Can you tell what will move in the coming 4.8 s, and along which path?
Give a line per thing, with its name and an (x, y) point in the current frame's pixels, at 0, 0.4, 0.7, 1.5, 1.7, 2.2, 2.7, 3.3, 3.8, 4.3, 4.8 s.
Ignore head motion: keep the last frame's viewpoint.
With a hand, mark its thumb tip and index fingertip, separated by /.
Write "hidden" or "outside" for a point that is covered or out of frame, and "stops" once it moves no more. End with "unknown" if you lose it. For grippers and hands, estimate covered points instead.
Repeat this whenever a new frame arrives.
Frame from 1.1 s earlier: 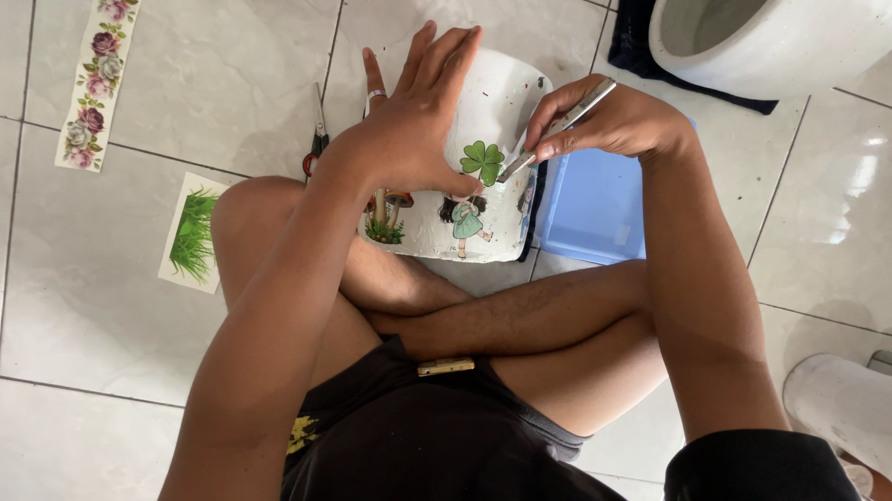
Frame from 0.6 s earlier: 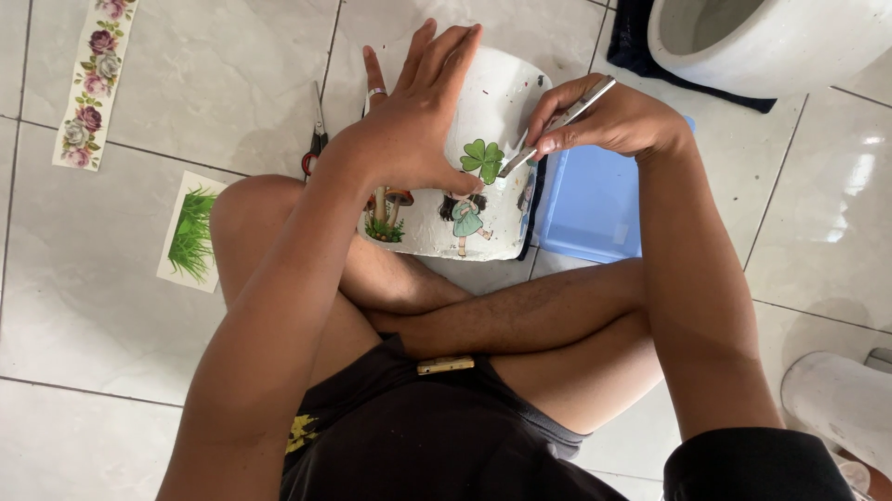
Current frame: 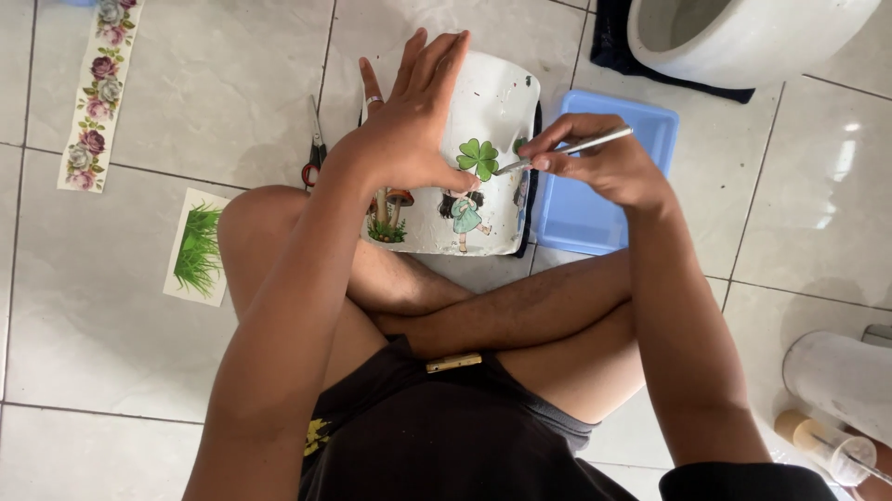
silver craft knife: (563, 150) (558, 183) (559, 179) (561, 169) (560, 165) (559, 162) (565, 150) (556, 118) (598, 103) (547, 240) (557, 260)
left hand: (465, 187)/(458, 36) (464, 183)/(458, 34) (461, 185)/(458, 35) (459, 188)/(458, 37) (459, 188)/(458, 37) (458, 190)/(456, 37) (457, 190)/(454, 36) (456, 195)/(456, 38) (459, 191)/(456, 37) (456, 132)/(434, 44) (324, 300)/(292, 243)
right hand: (537, 168)/(536, 153) (534, 185)/(541, 180) (537, 181)/(542, 176) (541, 178)/(545, 169) (540, 174)/(542, 164) (542, 172)/(542, 162) (544, 166)/(542, 153) (536, 144)/(530, 133) (575, 99)/(564, 102) (533, 229)/(533, 212) (550, 247)/(537, 231)

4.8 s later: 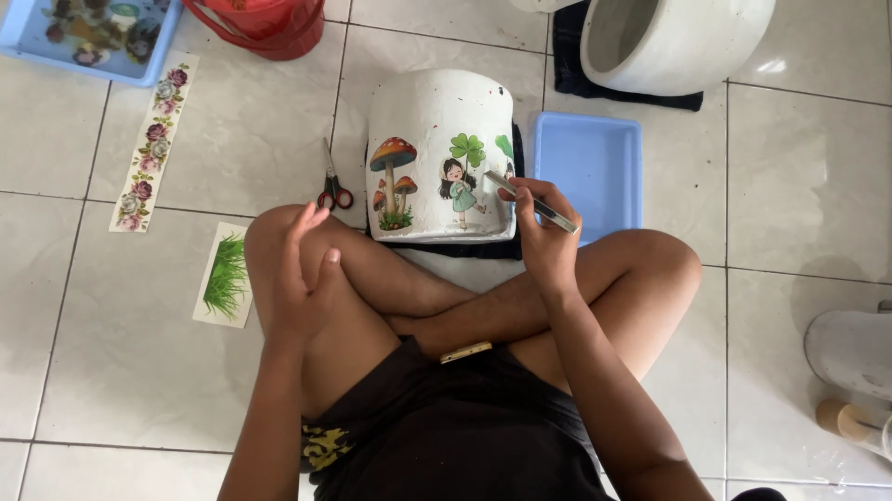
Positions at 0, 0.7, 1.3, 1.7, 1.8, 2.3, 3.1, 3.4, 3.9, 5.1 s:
silver craft knife: (531, 202) (520, 200) (534, 211) (544, 213) (545, 207) (549, 207) (537, 181) (531, 156) (551, 116) (595, 133)
left hand: (338, 251)/(313, 203) (370, 282)/(354, 231) (365, 267)/(356, 220) (364, 260)/(357, 216) (365, 260)/(358, 216) (361, 256)/(354, 213) (362, 253)/(355, 212) (362, 250)/(354, 209) (381, 208)/(379, 164) outside
right hand: (523, 190)/(511, 181) (508, 190)/(499, 178) (524, 198)/(512, 192) (530, 199)/(519, 198) (534, 193)/(523, 192) (537, 192)/(525, 190) (530, 167)/(520, 158) (526, 144)/(517, 134) (546, 101)/(535, 89) (588, 117)/(576, 114)

